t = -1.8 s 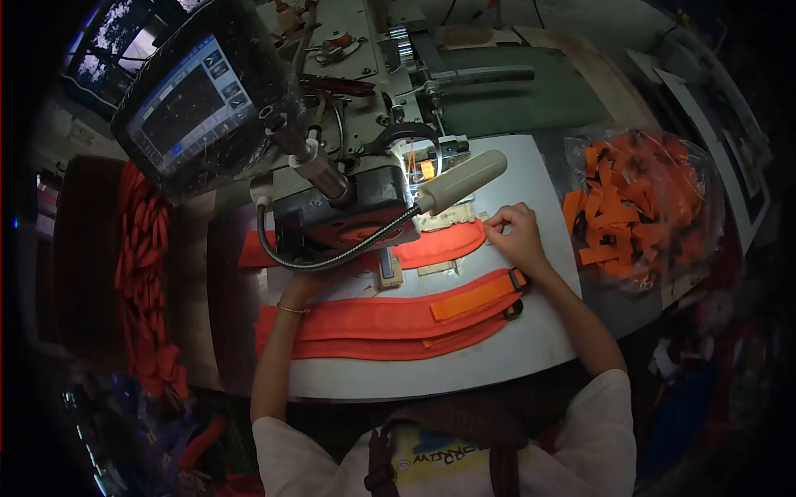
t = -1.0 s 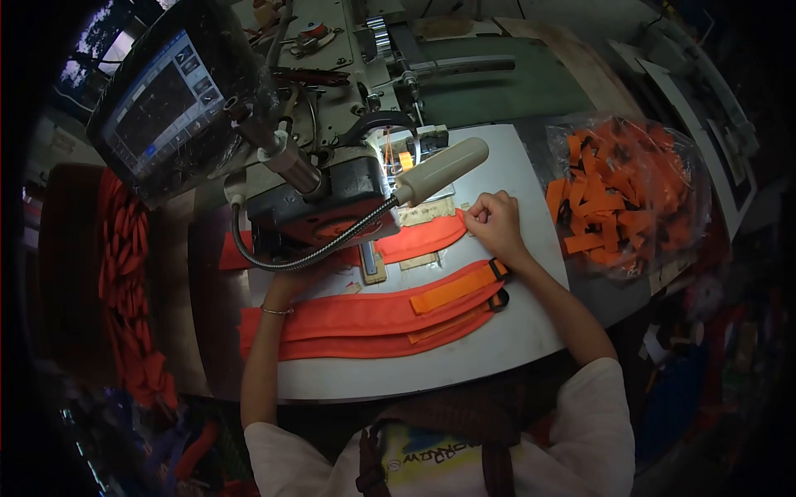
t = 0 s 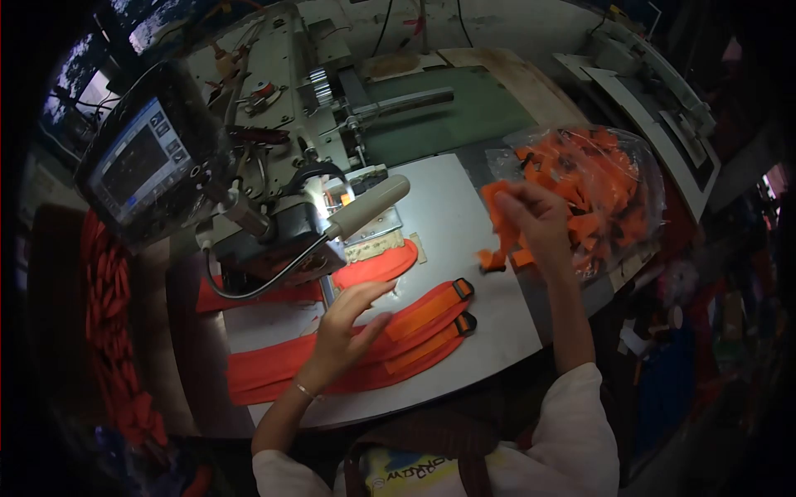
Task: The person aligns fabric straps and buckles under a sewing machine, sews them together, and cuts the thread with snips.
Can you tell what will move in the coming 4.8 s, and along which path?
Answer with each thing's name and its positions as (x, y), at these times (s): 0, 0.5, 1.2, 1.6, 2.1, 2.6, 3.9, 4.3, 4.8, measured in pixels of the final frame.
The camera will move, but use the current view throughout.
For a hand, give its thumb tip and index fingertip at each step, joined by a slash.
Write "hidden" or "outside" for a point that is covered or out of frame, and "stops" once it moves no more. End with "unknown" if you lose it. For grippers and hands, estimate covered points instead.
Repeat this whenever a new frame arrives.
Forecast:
orange webbing with black buckle: (501, 226) (380, 319) (382, 298) (382, 289) (384, 293) (350, 274) (388, 262) (391, 256) (387, 251)
left hand: (391, 318)/(393, 287) (345, 306)/(343, 295) (352, 305)/(356, 301) (360, 298)/(357, 284) (370, 301)/(374, 289) (322, 305)/(325, 278) (332, 308)/(332, 276) (330, 305)/(331, 275) (317, 314)/(329, 283)
right hand: (500, 199)/(490, 195) (408, 333)/(404, 331) (381, 299)/(382, 294) (383, 295)/(385, 292) (386, 295)/(387, 290) (347, 272)/(354, 275) (359, 294)/(357, 272) (358, 293)/(358, 273) (355, 288)/(354, 268)

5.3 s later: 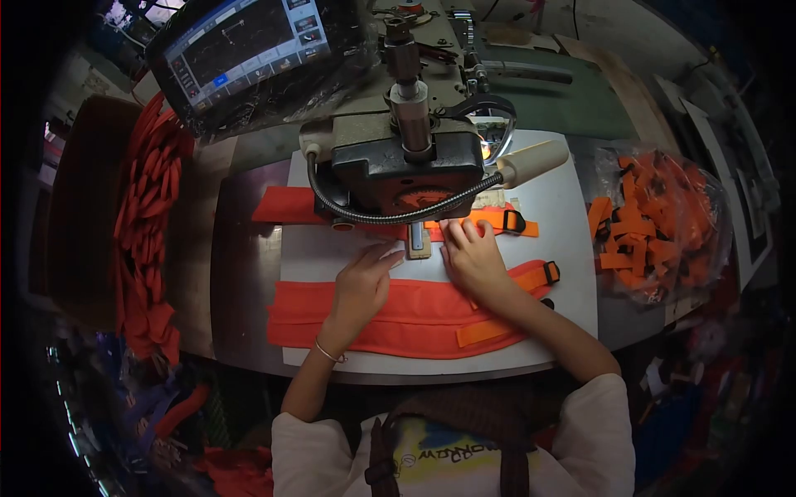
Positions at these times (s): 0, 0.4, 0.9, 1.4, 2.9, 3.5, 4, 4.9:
orange webbing with black buckle: (483, 220) (478, 218) (448, 223) (442, 226) hidden hidden hidden (429, 226)
left hand: (387, 273)/(402, 251) (471, 270)/(469, 252) (446, 240)/(439, 230) (425, 231)/(416, 230) (386, 243)/(408, 225) (402, 245)/(420, 227) (397, 235)/(417, 219) (344, 229)/(329, 204)
right hand: (445, 246)/(448, 224) (510, 229)/(511, 206) (474, 233)/(468, 207) (463, 228)/(456, 203) (455, 234)/(455, 228) stops

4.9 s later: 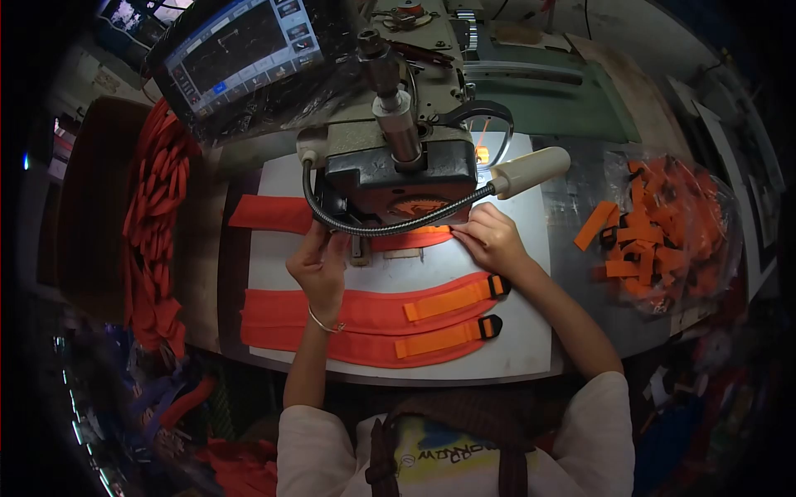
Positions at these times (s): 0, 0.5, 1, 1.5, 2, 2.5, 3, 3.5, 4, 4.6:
pair of red padded straps with buckles: (373, 328) (373, 328) (373, 328) (373, 328) (373, 328) (373, 328) (425, 365) (563, 469) hidden hidden
metal bobbin case: hidden hidden hidden hidden hidden (390, 392) (324, 387) (417, 290) (376, 304) (376, 304)
empty metal bobbin: hidden hidden hidden hidden hidden hidden hidden hidden (393, 291) (534, 426)
left hand: (343, 233)/(328, 207) (319, 376)/(324, 350) (346, 339)/(364, 319) (404, 381)/(400, 359) (422, 369)/(411, 351) (376, 388)/(382, 382) (316, 400)/(312, 403) (416, 293)/(401, 297) (399, 308)/(392, 283) outside
right hand: (457, 233)/(456, 228) (461, 232)/(460, 225) (517, 255)/(511, 247) (516, 244)/(509, 238) (518, 248)/(511, 240) (430, 358)/(419, 303) (489, 383)/(474, 362) (596, 456)/(598, 441) (505, 359)/(503, 350) (537, 438)/(525, 433)

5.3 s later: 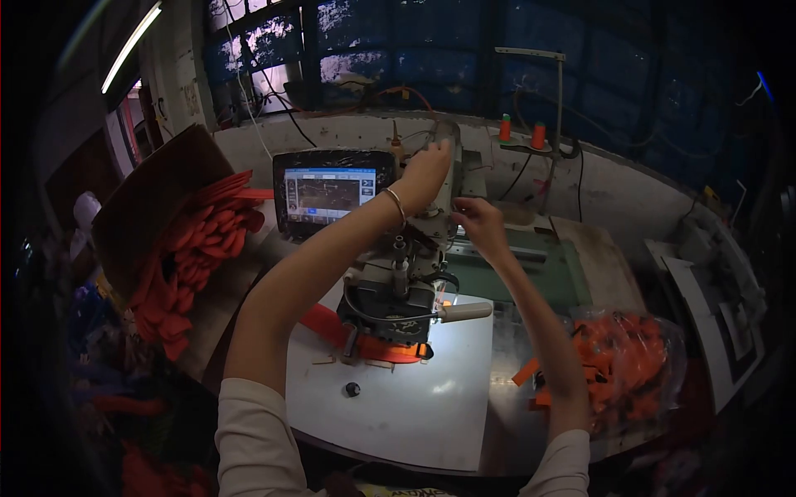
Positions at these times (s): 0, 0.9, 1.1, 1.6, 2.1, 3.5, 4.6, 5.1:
left hand: (449, 168)/(452, 158) (449, 183)/(449, 175) (443, 191)/(444, 183) (430, 184)/(431, 179) (422, 173)/(427, 172) (431, 193)/(436, 189) (412, 202)/(416, 194) (418, 194)/(421, 187)
right hand: (455, 218)/(455, 202) (443, 190)/(441, 188) (449, 179)/(455, 179) (431, 197)/(433, 196) (430, 198)/(432, 197) (442, 202)/(449, 198) (399, 206)/(410, 193) (406, 236)/(413, 227)

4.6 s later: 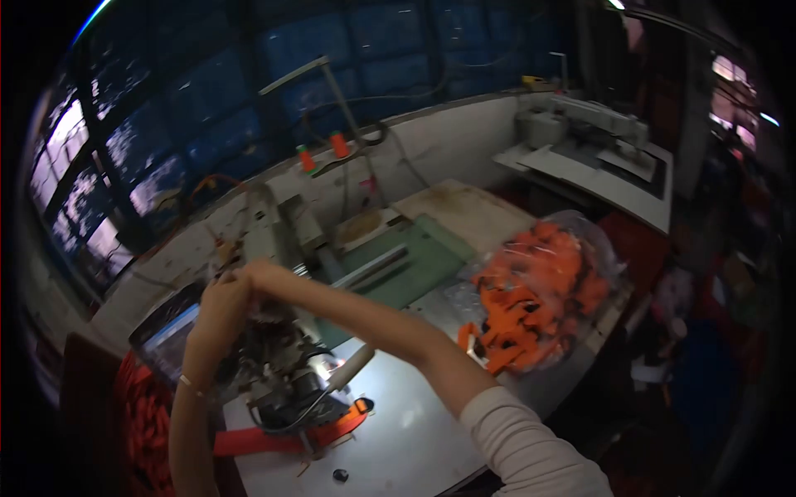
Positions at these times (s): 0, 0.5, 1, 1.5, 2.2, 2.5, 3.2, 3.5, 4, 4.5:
bobbin of orange thread: hidden hidden hidden (270, 272) (297, 490) (385, 472) (395, 461) (389, 463) (386, 472) (399, 481)
thread snips with dark red handle: hidden hidden hidden (293, 286) (425, 393) (422, 425) stops
left hand: (246, 303)/(244, 295) (244, 294)/(241, 288) (248, 285)/(248, 280) (262, 282)/(258, 273) (293, 487)/(292, 477) (391, 479)/(379, 468) (389, 477)/(381, 471) (384, 476)/(378, 470) (380, 475)/(375, 469) (367, 483)/(366, 476)
right hand: (247, 306)/(249, 288) (265, 333)/(265, 320) (303, 307)/(297, 309) (295, 292)/(308, 291) (424, 396)/(424, 383) (400, 449)/(379, 432) (393, 472)/(380, 461) (390, 471)/(378, 457) (390, 478)/(381, 467) (397, 484)/(398, 481)

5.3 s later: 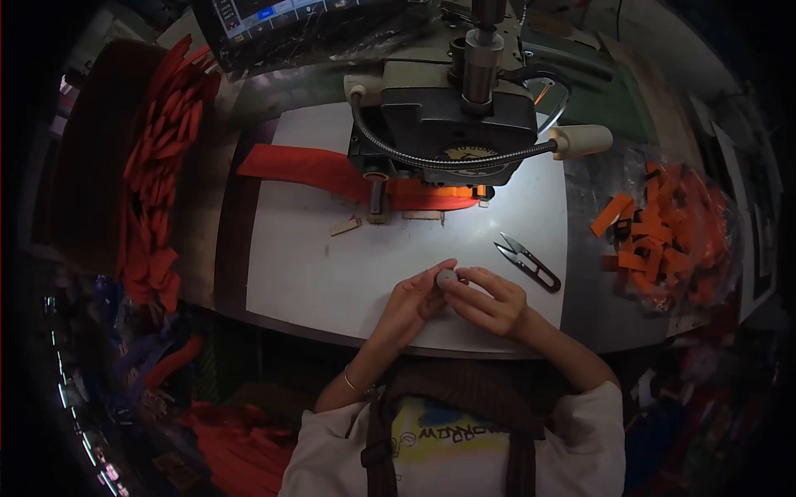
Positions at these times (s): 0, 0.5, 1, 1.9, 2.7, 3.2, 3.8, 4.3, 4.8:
metal bobbin case: (445, 280) (457, 295) (445, 301) hidden hidden hidden hidden hidden hidden
thread snips with dark red handle: (529, 263) (529, 263) (529, 263) (529, 263) (529, 263) (529, 263) (526, 262) (486, 222) (474, 211)
left hand: (437, 275)/(453, 263) (449, 296)/(448, 269) (445, 317)/(423, 286) (366, 364)/(359, 346) (456, 354)/(466, 349) (467, 376)/(477, 367) (450, 353)/(450, 332) (431, 348)/(434, 336) (355, 368)/(365, 350)
right hand: (456, 297)/(454, 296) (472, 288)/(475, 285) (468, 302)/(467, 295) (412, 347)/(404, 346) (492, 334)/(490, 324) (488, 334)/(485, 326) (529, 273)/(538, 255) (481, 232)/(484, 239) (474, 218)/(485, 222)

